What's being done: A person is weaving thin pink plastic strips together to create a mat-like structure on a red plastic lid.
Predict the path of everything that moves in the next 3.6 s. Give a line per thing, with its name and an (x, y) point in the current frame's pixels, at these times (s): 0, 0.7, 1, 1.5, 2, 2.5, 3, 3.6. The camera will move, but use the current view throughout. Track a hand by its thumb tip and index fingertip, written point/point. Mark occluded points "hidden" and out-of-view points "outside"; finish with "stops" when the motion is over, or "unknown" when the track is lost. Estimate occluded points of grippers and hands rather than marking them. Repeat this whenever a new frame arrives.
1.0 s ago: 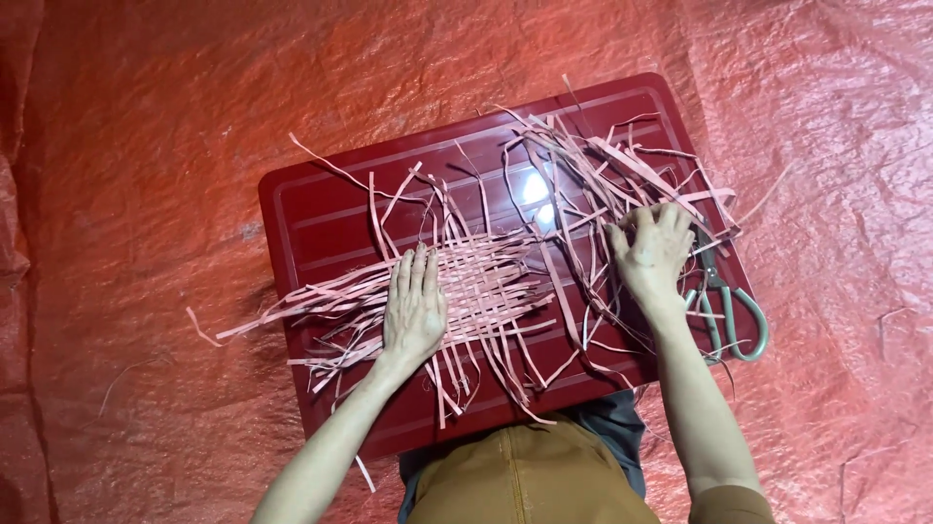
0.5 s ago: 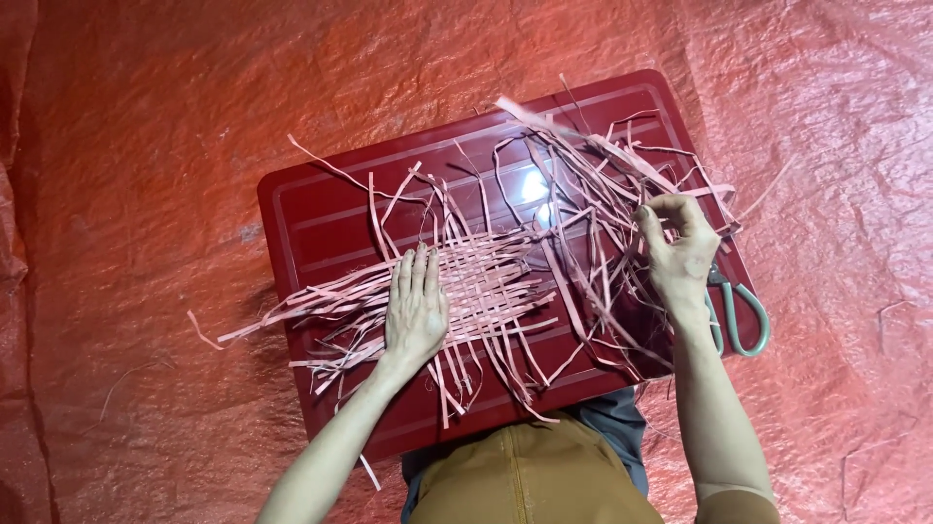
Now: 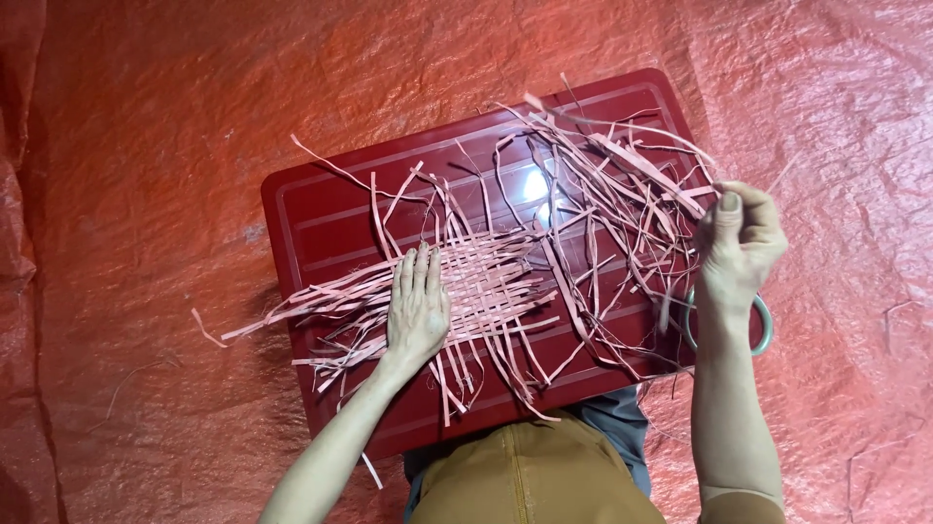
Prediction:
long thin pink plastic strip: (691, 148) (735, 193) (733, 207) (721, 205) (713, 204) (657, 194) (554, 208) hidden
left hand: (443, 292)/(434, 251) (443, 292)/(434, 251) (442, 293)/(433, 252) (443, 292)/(433, 252) (440, 291)/(436, 255) (441, 291)/(437, 257) (457, 310)/(456, 276) (470, 369)/(477, 335)
right hand: (729, 196)/(720, 192) (718, 237)/(708, 238) (715, 249)/(704, 250) (705, 252)/(694, 256) (698, 253)/(683, 251) (664, 237)/(647, 238) (591, 255)/(578, 255) (626, 259)/(623, 234)

